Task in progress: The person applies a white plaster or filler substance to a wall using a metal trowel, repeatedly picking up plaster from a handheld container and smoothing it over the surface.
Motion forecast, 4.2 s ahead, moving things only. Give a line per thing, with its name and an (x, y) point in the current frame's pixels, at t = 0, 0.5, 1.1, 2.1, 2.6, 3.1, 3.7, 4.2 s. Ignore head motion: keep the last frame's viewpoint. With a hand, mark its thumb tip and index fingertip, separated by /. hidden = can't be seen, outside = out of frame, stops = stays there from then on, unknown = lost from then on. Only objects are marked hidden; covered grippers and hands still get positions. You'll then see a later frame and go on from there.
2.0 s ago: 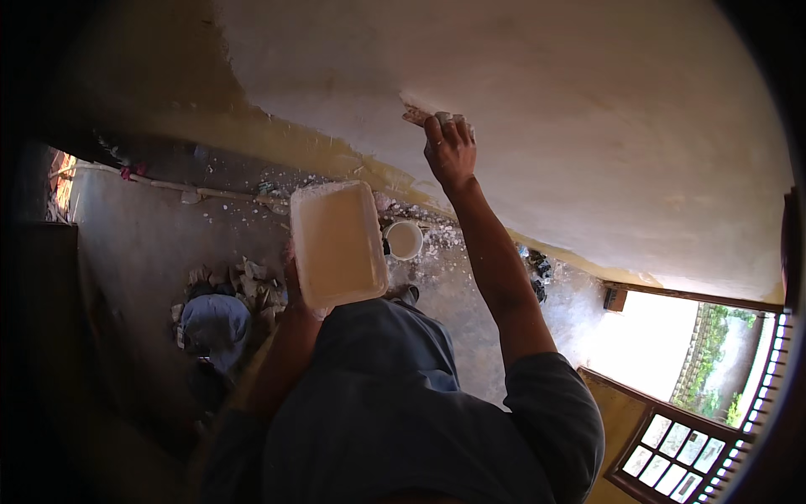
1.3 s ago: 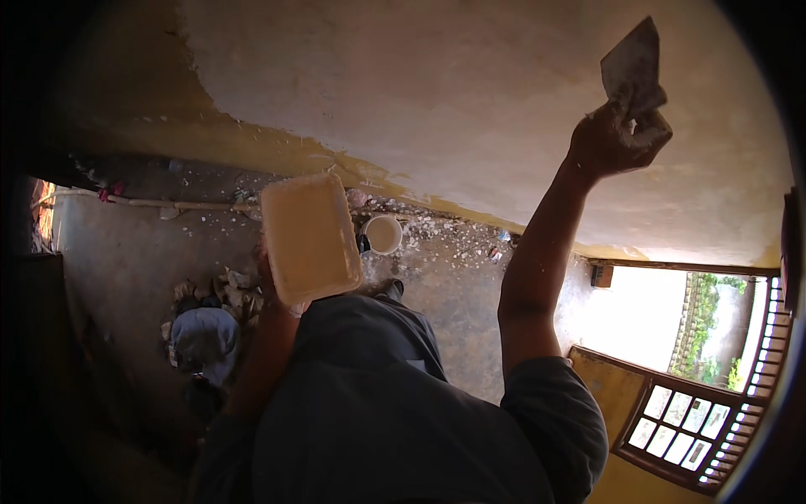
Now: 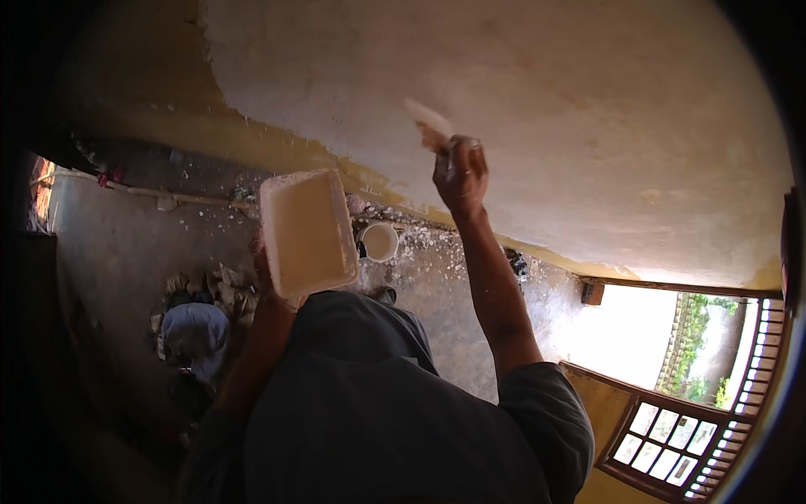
rectangular plastic plaster tub: (309, 233) (306, 232) (304, 230) (302, 230) (301, 230) (292, 234) (298, 230) (302, 233)
wide metal plastering trowel: (432, 127) (438, 131) (506, 87) (489, 152) (454, 90) (439, 121) (537, 81) (475, 104)
right hand: (447, 147)/(450, 146) (452, 147)/(451, 147) (522, 111)/(528, 116) (489, 164)/(494, 161) (446, 111)/(458, 106) (441, 131)/(437, 131) (532, 93)/(527, 85) (475, 114)/(467, 112)

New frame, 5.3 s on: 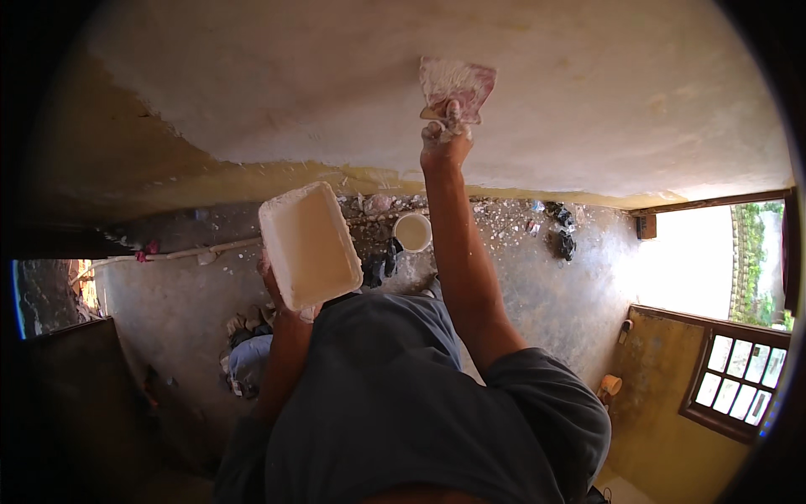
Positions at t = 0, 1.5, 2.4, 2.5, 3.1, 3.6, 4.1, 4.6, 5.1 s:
rectangular plastic plaster tub: (310, 246) (285, 233) (350, 239) (363, 241) (376, 229) (283, 227) (252, 254) (274, 283) (268, 296)
wide metal plastering trowel: (456, 91) (369, 82) (362, 232) (373, 232) (423, 215) (350, 155) (345, 58) (345, 122) (363, 66)
left hand: (272, 244)/(292, 222) (248, 244)/(265, 219) (315, 229)/(349, 212) (326, 230)/(361, 209) (340, 226)/(364, 204) (247, 235)/(265, 210) (220, 277)/(230, 250) (246, 314)/(253, 284) (244, 331)/(247, 297)
right hand: (456, 102)/(452, 104) (368, 98)/(360, 100) (382, 239)/(363, 235) (389, 237)/(372, 233) (451, 220)/(435, 215) (373, 176)/(356, 162) (371, 62)/(369, 57) (364, 132)/(364, 129) (383, 82)/(378, 75)

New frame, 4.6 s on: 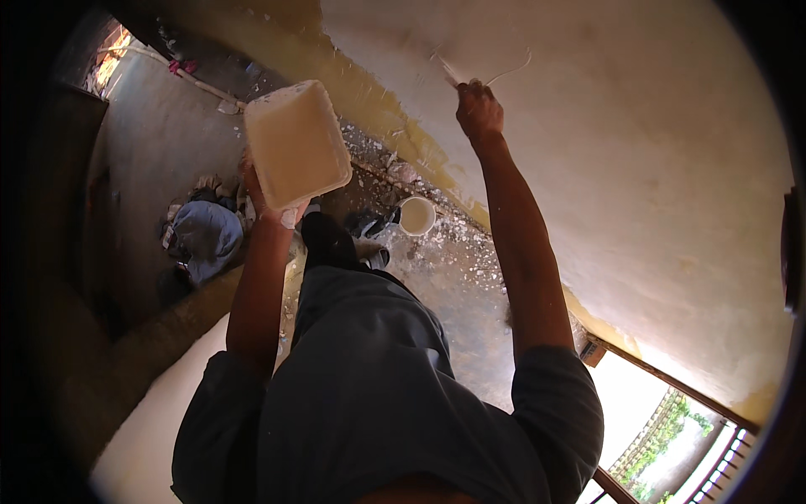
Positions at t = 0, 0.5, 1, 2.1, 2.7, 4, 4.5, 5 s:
rectangular plastic plaster tub: (297, 145) (277, 154) (290, 111) (310, 87) (317, 97) (321, 96) (320, 99) (316, 102)
wide metal plastering trowel: (455, 76) (524, 51) (479, 93) (483, 79) (664, 82) (687, 89) (458, 115) (499, 90)
left hand: (249, 152)/(277, 131) (229, 169)/(257, 141) (247, 105)/(278, 91) (275, 73)/(304, 66) (291, 78)/(318, 74) (293, 76)/(325, 71) (281, 82)/(315, 78) (280, 86)/(312, 80)
right hand: (463, 94)/(463, 92) (527, 72)/(528, 66) (498, 109)/(496, 106) (491, 67)/(494, 67) (653, 86)/(682, 85) (687, 96)/(707, 86) (468, 125)/(467, 125) (513, 100)/(515, 104)

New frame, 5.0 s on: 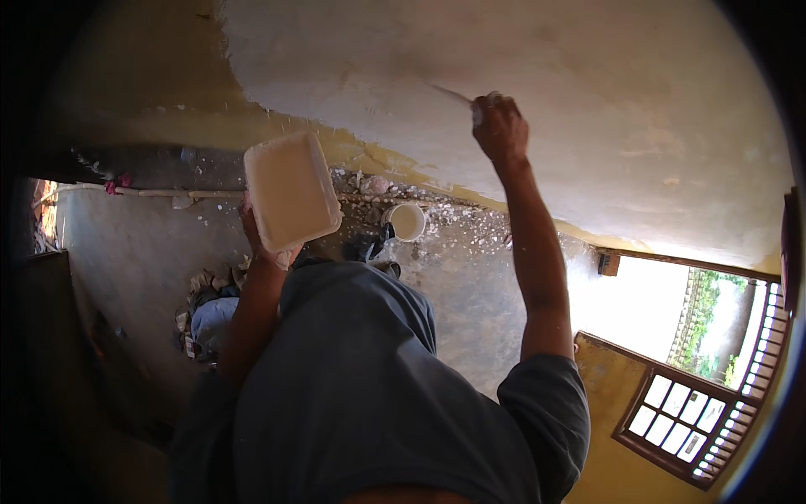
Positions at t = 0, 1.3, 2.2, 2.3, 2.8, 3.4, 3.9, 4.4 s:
rectangular plastic plaster tub: (291, 192) (287, 188) (286, 194) (287, 192) (285, 185) (294, 186) (282, 173) (267, 188)
wide metal plastering trowel: (460, 98) (466, 72) (394, 88) (450, 57) outside (634, 230) (459, 160) (583, 180)
left hand: (247, 193)/(274, 171) (241, 196)/(269, 171) (241, 197)/(271, 173) (244, 196)/(274, 170) (251, 189)/(276, 164) (242, 191)/(286, 152) (232, 179)/(270, 146) (223, 188)/(254, 161)
right hand: (478, 105)/(480, 107) (490, 77)/(491, 76) (413, 94)/(414, 96) (480, 61)/(478, 58) (397, 12)/(421, 1) (631, 244)/(635, 239) (458, 182)/(467, 177) (573, 188)/(579, 182)

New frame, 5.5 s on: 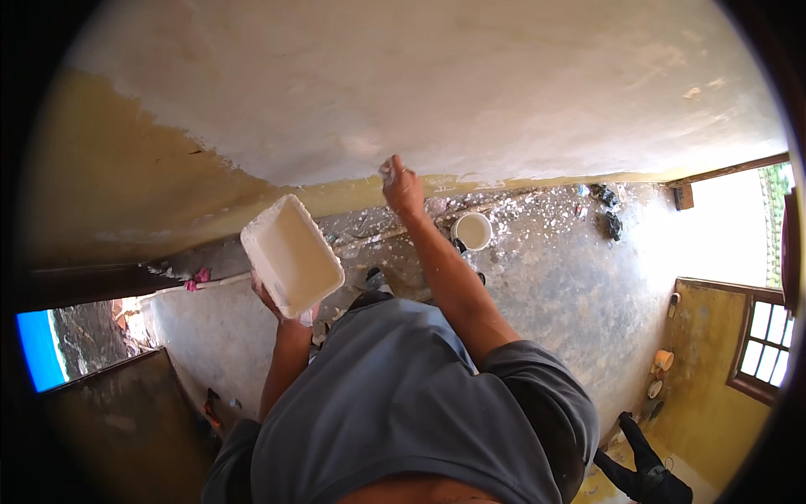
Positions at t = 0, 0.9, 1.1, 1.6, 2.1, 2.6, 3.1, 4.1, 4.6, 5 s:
wide metal plastering trowel: (384, 170) (406, 158) (492, 151) (368, 176) (464, 154) (493, 111) (315, 100) (496, 30) (550, 69) (610, 141)
left hand: (251, 271)/(269, 237) (249, 275)/(269, 240) (250, 279)/(272, 241) (249, 272)/(273, 236) (255, 270)/(278, 235) stops
right hand: (394, 172)/(394, 163) (421, 163)/(425, 159) (498, 162)/(498, 158) (381, 188)/(385, 180) (475, 173)/(475, 166) (506, 129)/(511, 128) (351, 115)/(356, 97) (523, 41)/(538, 40) (547, 89)/(545, 80) (603, 147)/(615, 151)

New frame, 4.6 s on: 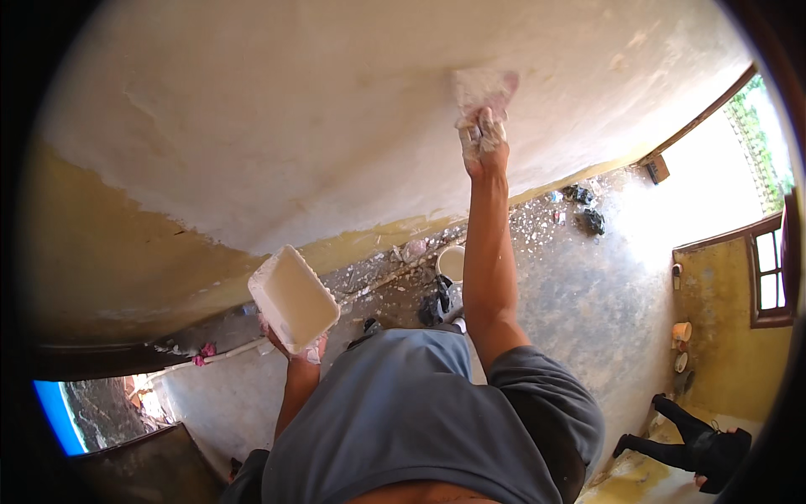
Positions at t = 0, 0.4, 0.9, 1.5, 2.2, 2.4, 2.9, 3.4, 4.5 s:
wide metal plastering trowel: (484, 96) (554, 143) (410, 101) (471, 116) (368, 103) (385, 156) (322, 122) (363, 128) (517, 113)
left hand: (260, 312)/(278, 276) (262, 317)/(279, 281) (261, 314)/(277, 280) (260, 320)/(275, 287) (265, 326)/(276, 294) (265, 320)/(276, 286) (266, 325)/(273, 295) (265, 328)/(274, 300) (267, 322)/(277, 293)
right hand: (484, 114)/(483, 106) (549, 151)/(561, 150) (407, 131)/(410, 116) (465, 138)/(469, 130) (362, 143)/(355, 134) (391, 174)/(381, 162) (327, 150)/(324, 133) (352, 157)/(363, 141) (520, 123)/(523, 118)

